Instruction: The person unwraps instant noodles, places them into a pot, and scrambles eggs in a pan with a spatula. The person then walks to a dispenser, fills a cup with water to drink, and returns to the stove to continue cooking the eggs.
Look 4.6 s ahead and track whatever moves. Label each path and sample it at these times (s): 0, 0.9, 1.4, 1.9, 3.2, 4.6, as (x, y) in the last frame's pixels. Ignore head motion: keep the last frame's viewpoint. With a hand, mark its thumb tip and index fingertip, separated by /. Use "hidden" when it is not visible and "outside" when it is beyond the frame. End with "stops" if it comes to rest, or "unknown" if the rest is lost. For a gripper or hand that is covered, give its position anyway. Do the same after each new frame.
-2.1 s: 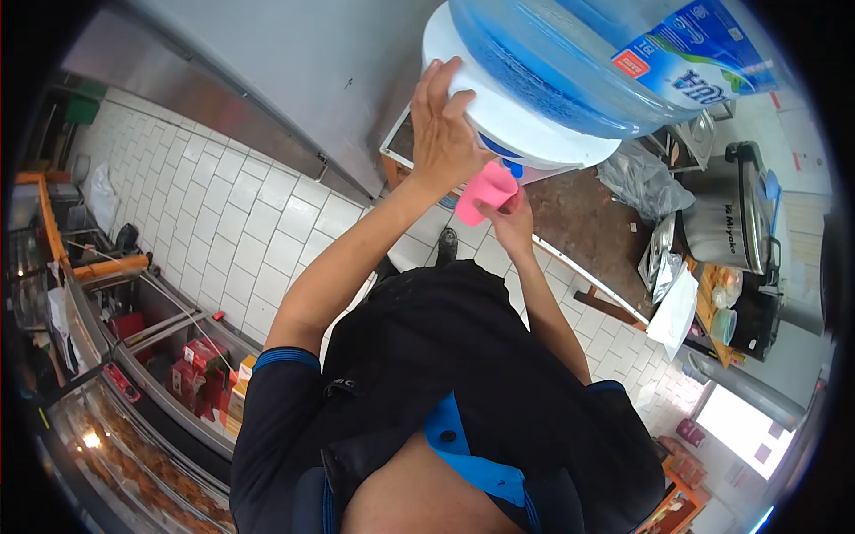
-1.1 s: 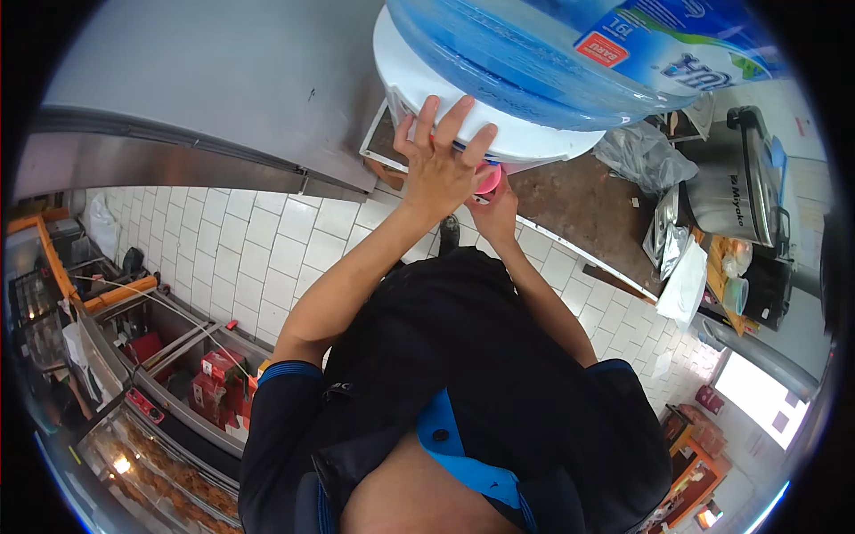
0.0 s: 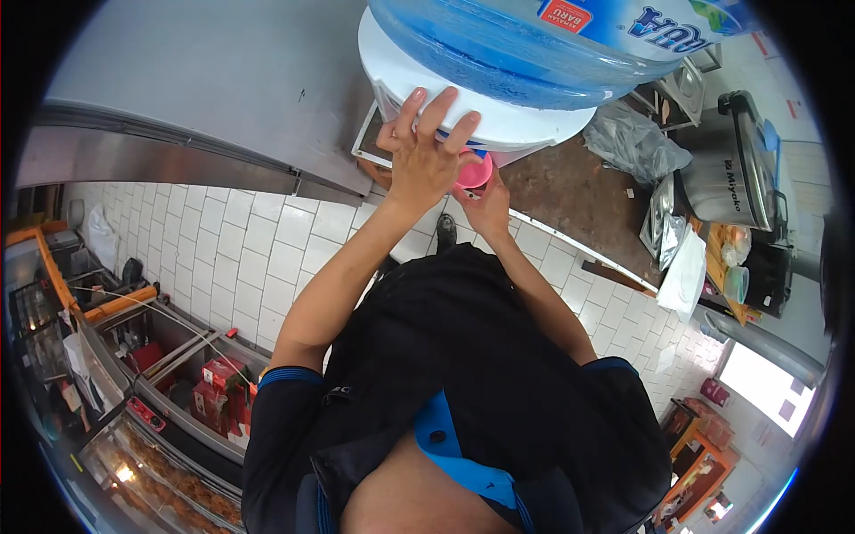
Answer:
pink plastic cup: (473, 172) (472, 173) (473, 171) (419, 200) hidden hidden
left hand: (481, 151)/(477, 114) (476, 153)/(478, 115) (478, 150)/(479, 115) (381, 181)/(327, 155) (256, 346)/(259, 346) (104, 268)/(106, 267)
right hand: (453, 182)/(479, 151) (453, 181)/(478, 153) (444, 176)/(476, 146) (410, 211)/(413, 178) unknown

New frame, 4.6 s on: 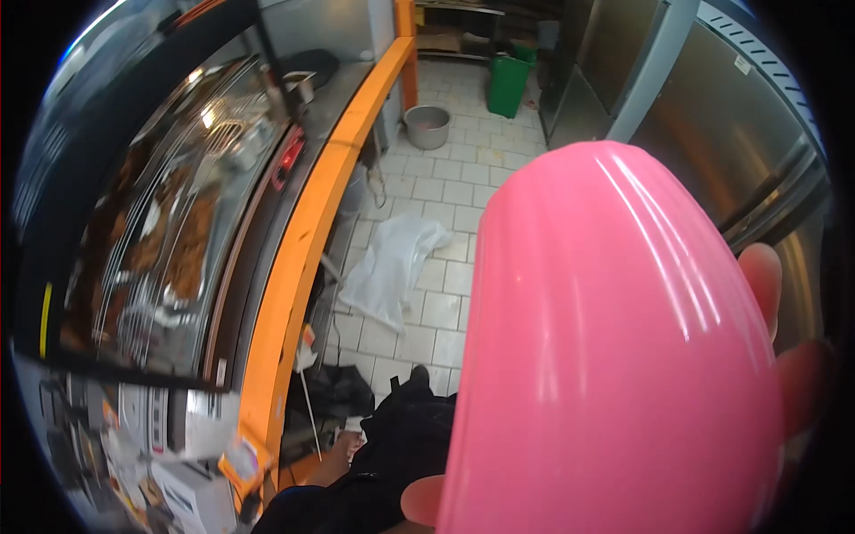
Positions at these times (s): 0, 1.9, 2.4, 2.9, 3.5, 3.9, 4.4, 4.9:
left hand: (361, 433)/(364, 436) (351, 73)/(345, 75) (444, 88)/(442, 91) (419, 30)/(421, 37) (374, 44)/(375, 48) outside (271, 2)/(267, 3) (248, 64)/(249, 68)

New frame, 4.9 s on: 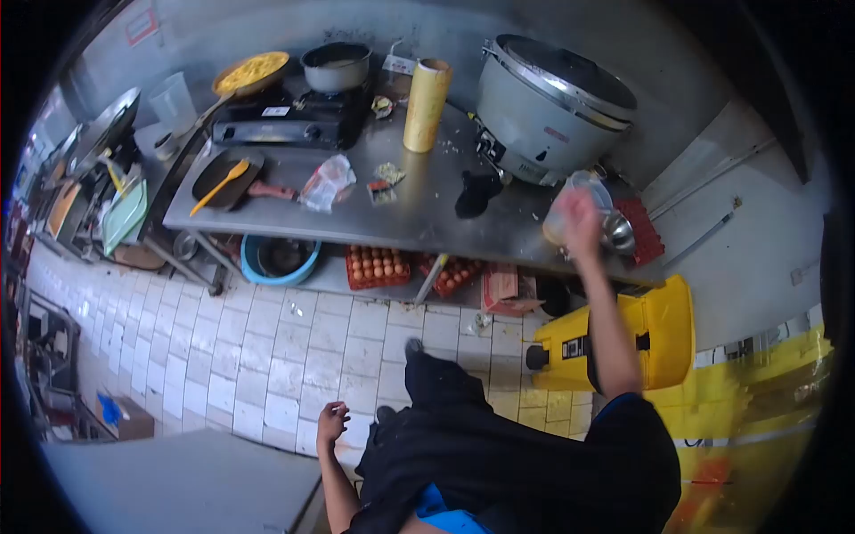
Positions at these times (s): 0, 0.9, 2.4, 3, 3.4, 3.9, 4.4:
black square pan with brown handle: (228, 180) (228, 180) (442, 187) stops
orange spatula: (220, 187) (220, 187) (431, 182) (404, 156) (404, 156) (420, 165) (397, 111)
left hand: (345, 402)/(343, 401) (329, 371)/(328, 373) (235, 314)/(239, 319) (180, 156)/(189, 164) (199, 147)/(210, 155) (196, 178)/(204, 188) (186, 139)/(198, 149)
right hand: (564, 193)/(564, 191) (598, 72)/(589, 61) (425, 246)/(437, 250) (248, 146)/(251, 145) (391, 167)/(385, 182) (413, 164)/(408, 166) (372, 140)/(379, 142)

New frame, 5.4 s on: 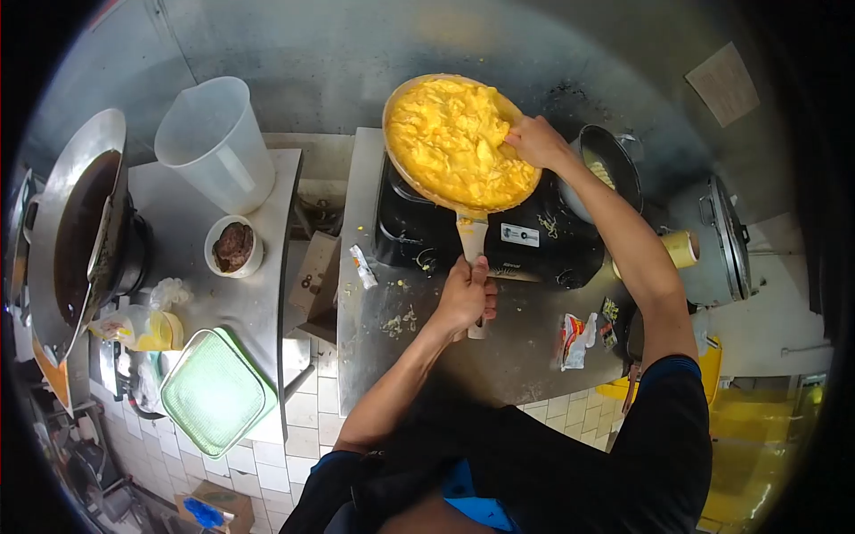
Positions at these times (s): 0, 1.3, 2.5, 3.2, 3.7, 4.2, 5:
orange spatula: (505, 132) (486, 206) (514, 174) (526, 139) (490, 82) (478, 184) (527, 209)
right hand: (510, 137)/(516, 138) (513, 201)/(529, 209) (529, 158)/(547, 143) (561, 115)/(577, 111) (518, 83)/(519, 76) (510, 181)/(511, 178) (569, 194)/(566, 196)

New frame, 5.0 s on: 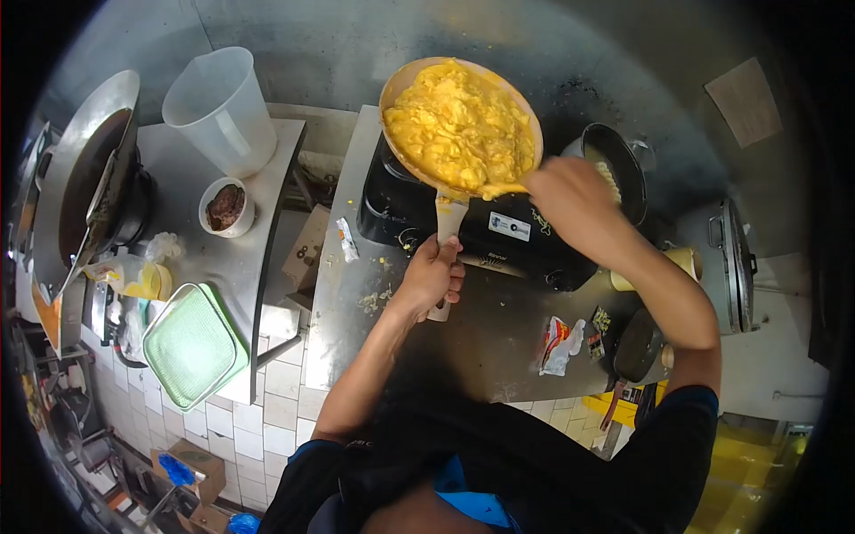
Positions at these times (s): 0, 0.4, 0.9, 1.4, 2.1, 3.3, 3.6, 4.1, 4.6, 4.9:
orange spatula: (500, 190) (505, 118) (489, 99) (511, 130) (550, 109) (539, 110) (535, 157) (442, 50) (484, 122) (489, 139)
left hand: (458, 233)/(460, 248) (454, 230)/(456, 245) (456, 230)/(456, 245) (457, 232)/(456, 247) (456, 229)/(457, 246) (456, 231)/(456, 247) (454, 231)/(455, 248) (454, 231)/(453, 248) (452, 227)/(452, 244) (439, 213)/(436, 229)
right hand: (550, 180)/(547, 183) (542, 107)/(548, 98) (528, 89)/(530, 86) (521, 132)/(535, 127) (590, 114)/(589, 108) (580, 133)/(574, 123) (557, 166)/(557, 160) (471, 39)/(467, 36) (499, 111)/(507, 116) (527, 125)/(531, 131)

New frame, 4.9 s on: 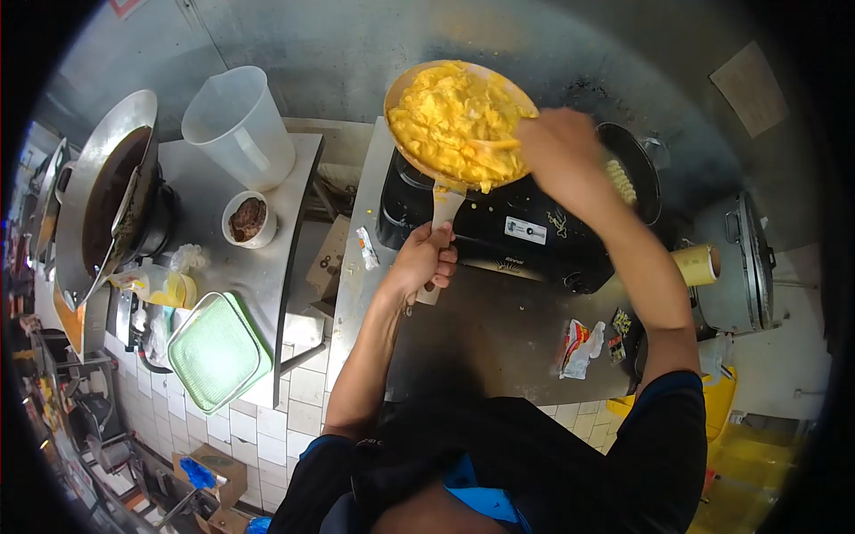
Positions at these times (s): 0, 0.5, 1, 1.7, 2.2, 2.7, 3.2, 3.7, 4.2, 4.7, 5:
orange spatula: (494, 144) (483, 167) (500, 86) (465, 121) (491, 145) (511, 175) stops
green tray with wire mesh rack: (218, 351) (218, 351) (218, 351) (218, 351) (218, 351) (218, 351) (218, 351) (218, 351) (218, 349) (333, 353) (438, 362)
left hand: (450, 218)/(449, 235) (454, 219)/(453, 236) (453, 219)/(452, 235) (455, 221)/(455, 236) (448, 220)/(463, 234) (396, 387)/(409, 383) (504, 473)/(515, 467) outside/(426, 533) (207, 416)/(200, 415) (275, 405)/(274, 402) (362, 388)/(352, 371)
right hand: (529, 128)/(535, 133) (526, 152)/(527, 154) (533, 65)/(533, 61) (477, 126)/(484, 126) (513, 166)/(511, 154) (501, 377)/(498, 361) (383, 434)/(374, 420) (319, 428)/(320, 414) (256, 349)/(263, 324) (396, 395)/(409, 373) (475, 403)/(495, 385)

